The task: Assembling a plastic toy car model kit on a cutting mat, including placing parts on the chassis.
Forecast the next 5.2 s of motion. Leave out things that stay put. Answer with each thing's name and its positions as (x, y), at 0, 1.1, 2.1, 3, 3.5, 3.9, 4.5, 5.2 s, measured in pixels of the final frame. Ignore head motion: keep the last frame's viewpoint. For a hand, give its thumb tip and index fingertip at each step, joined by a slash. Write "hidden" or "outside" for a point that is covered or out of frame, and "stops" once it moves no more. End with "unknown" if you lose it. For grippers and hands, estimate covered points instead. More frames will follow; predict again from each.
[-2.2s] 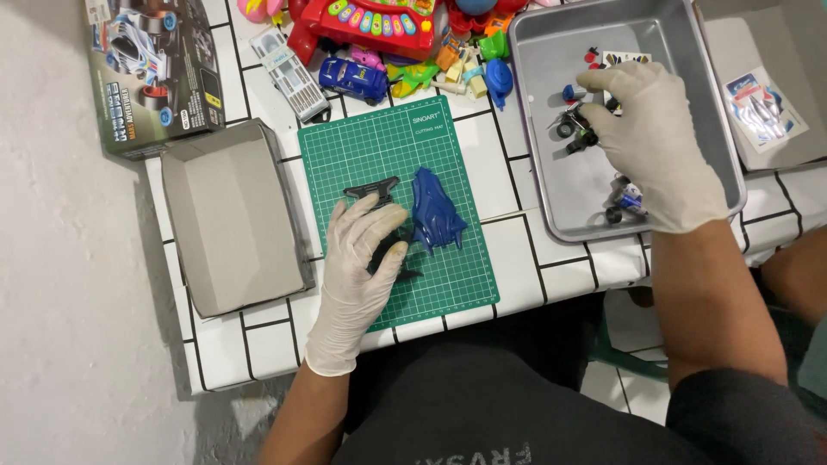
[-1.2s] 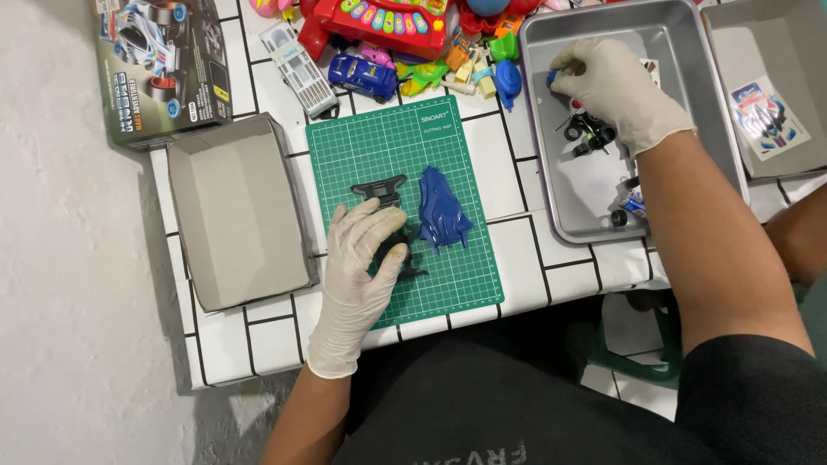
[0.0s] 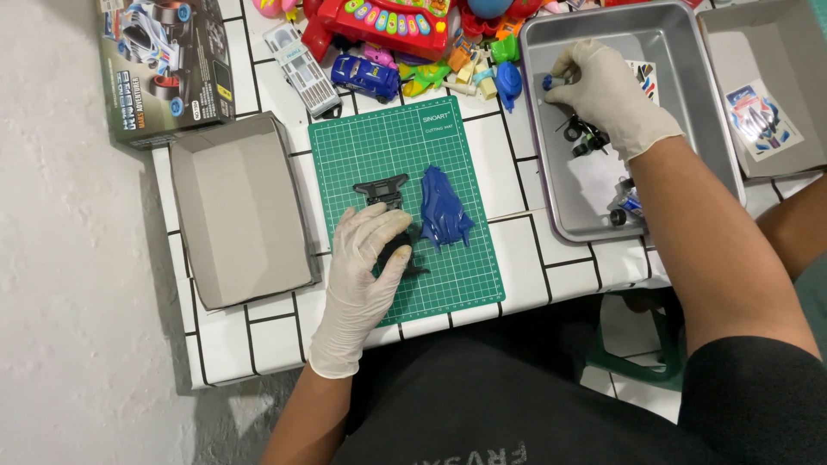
cluster of small red rings: (598, 65) (598, 65) (598, 65) (591, 99) (587, 122) (595, 121) (599, 121) (606, 111)
colorful striped sticker sheet: (643, 80) (633, 91) (629, 105) (625, 84) stops
left hand: (408, 247)/(408, 219) (415, 246)/(416, 220) (406, 247)/(406, 219) (403, 247)/(402, 220) (408, 248)/(411, 222) (407, 250)/(408, 226) (404, 249)/(405, 225) (385, 258)/(384, 231)
right hand: (545, 98)/(556, 82) (624, 62)/(627, 51) (603, 81)/(602, 76) (606, 74)/(598, 72) (593, 131)/(590, 135) (606, 133)/(602, 139) (603, 125)/(592, 122) (609, 119)/(598, 115)

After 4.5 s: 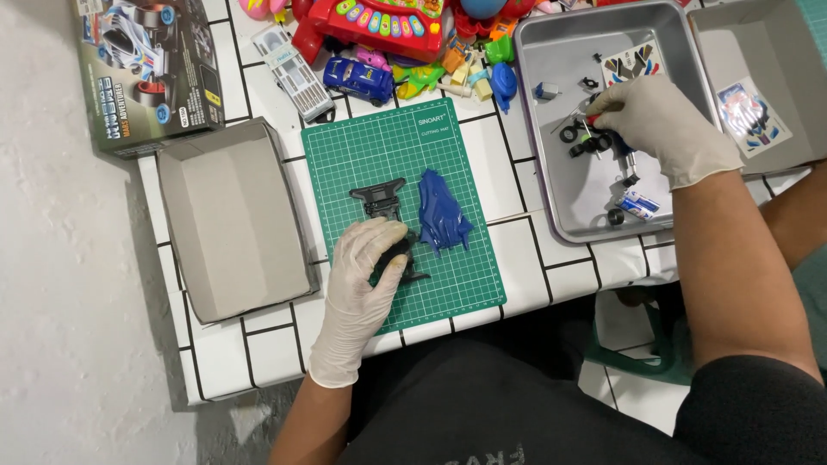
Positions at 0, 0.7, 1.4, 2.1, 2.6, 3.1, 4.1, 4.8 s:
cluster of small red rings: (593, 119) (600, 109) (582, 95) (432, 177) (340, 226) (342, 228) (343, 215) (341, 215)
left hand: (404, 254)/(404, 229) (386, 263)/(383, 236) (374, 296)/(351, 260) (369, 270)/(310, 233) (372, 271)/(313, 232) (373, 273)/(315, 233) (376, 270)/(326, 230) (378, 272)/(331, 228)
right hand: (598, 123)/(586, 120) (603, 117)/(591, 112) (573, 105)/(572, 95) (343, 223)/(342, 224) (345, 221)/(336, 221) (356, 219)/(345, 221) (348, 208)/(343, 210) (353, 214)/(346, 208)

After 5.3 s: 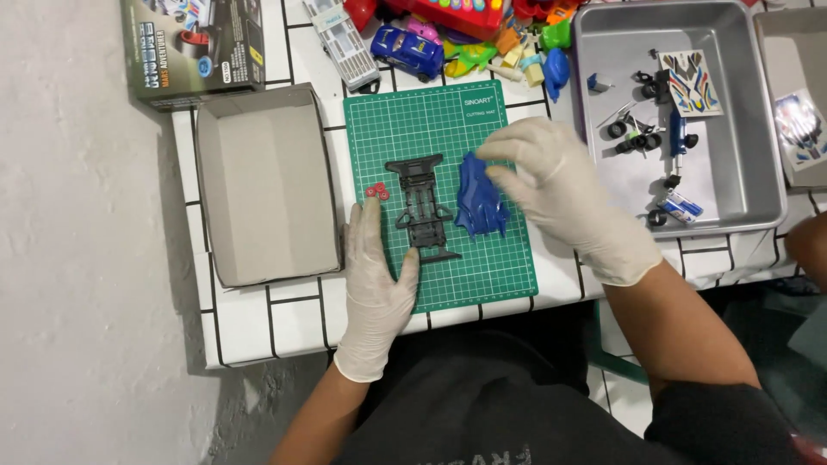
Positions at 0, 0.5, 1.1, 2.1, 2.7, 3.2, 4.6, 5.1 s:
thin metal axle rods: (612, 118) (612, 118) hidden hidden hidden (453, 262) (436, 283) (418, 288)
left hand: (409, 250)/(372, 198) (411, 248)/(394, 212) (411, 249)/(401, 217) (414, 248)/(406, 219) (416, 249)/(404, 219) (453, 258)/(454, 255) (442, 261)/(440, 263) (423, 267)/(423, 269)
right hand: (482, 169)/(473, 155) (625, 113)/(613, 115) (603, 128)/(597, 118) (655, 162)/(648, 177) (598, 209)/(587, 214) (456, 271)/(452, 267) (439, 304)/(408, 241) (418, 312)/(392, 252)

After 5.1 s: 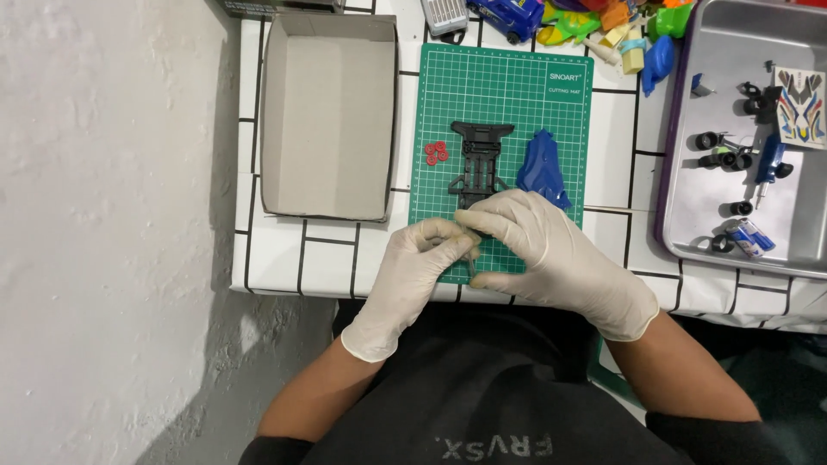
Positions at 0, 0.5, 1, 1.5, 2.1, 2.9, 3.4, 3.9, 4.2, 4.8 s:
thin metal axle rods: (470, 258) (464, 216) (418, 210) (416, 223) stops
small flat black plastic piece: (769, 105) (769, 105) (769, 105) (769, 105) (769, 105) (769, 105) (769, 105) (769, 105) (760, 107) (668, 71)
left hand: (477, 239)/(477, 241) (450, 234)/(448, 212) (417, 257)/(401, 220) (421, 259)/(407, 217) (418, 262)/(410, 218) (427, 256)/(419, 217) (529, 262)/(532, 230) (583, 293)/(596, 270) (582, 294)/(594, 272) (549, 296)/(564, 272)
right hand: (463, 283)/(455, 215) (463, 256)/(452, 185) (431, 239)/(405, 180) (431, 250)/(413, 204) (433, 251)/(409, 198) (584, 199)/(584, 198) (711, 206)/(708, 190) (777, 118)/(775, 99) (766, 119)/(752, 116) (674, 89)/(657, 80)

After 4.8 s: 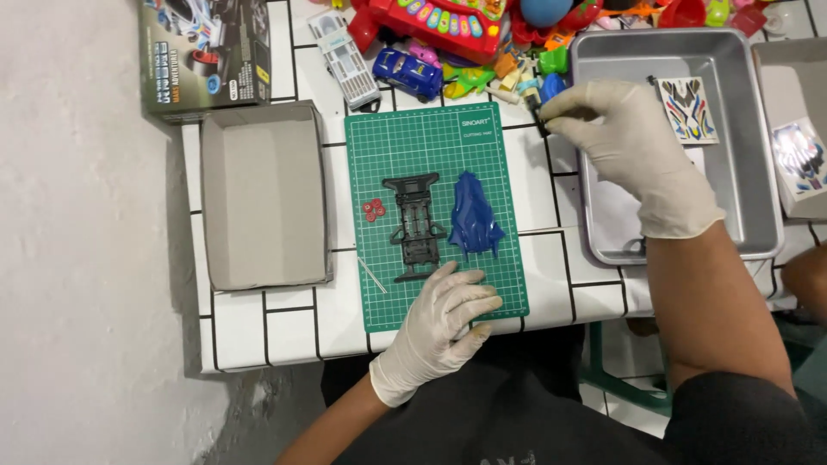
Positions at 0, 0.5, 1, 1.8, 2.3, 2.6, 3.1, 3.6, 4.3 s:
small flat black plastic piece: (536, 114) (400, 130) (395, 132) stops
black toy wheel: (646, 117) (646, 117) (646, 117) (646, 117) (646, 117) (651, 122) (622, 141) stops
right hand: (556, 121)/(540, 117) (412, 129)/(407, 126) (406, 141)/(395, 117) (405, 134)/(391, 122) (663, 116)/(643, 98) (660, 129)/(646, 111) (645, 126)/(638, 110) (649, 119)/(648, 116) (648, 153)/(634, 150)

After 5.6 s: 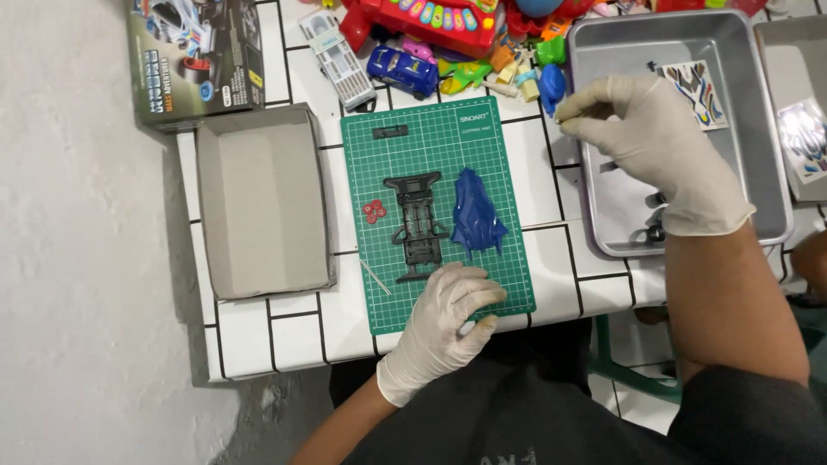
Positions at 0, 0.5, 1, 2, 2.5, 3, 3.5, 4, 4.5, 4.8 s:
black car chassis: (419, 225) (419, 225) (420, 223) (418, 200) stops
blue car body shell: (476, 213) (476, 213) (476, 213) (476, 213) (474, 207) (469, 196) stops
small metal contact pieces: (558, 120) (426, 232) (433, 248) (444, 274) (452, 273) (452, 273) (452, 273) (452, 273) (452, 273) hidden
left hand: (492, 319)/(502, 295) (494, 354)/(506, 333) (431, 280)/(428, 239) (435, 250)/(430, 211) (425, 254)/(424, 213) (424, 249)/(426, 211) (424, 248)/(425, 210) (423, 247)/(425, 209) (445, 261)/(436, 217) (461, 323)/(465, 273)
right hand: (566, 123)/(556, 118) (433, 232)/(425, 231) (470, 276)/(479, 279) (456, 280)/(452, 269) (481, 258)/(461, 208) (474, 236)/(456, 196) (472, 230)/(454, 190) (473, 228)/(454, 188) (476, 241)/(464, 193) (613, 175)/(603, 151)

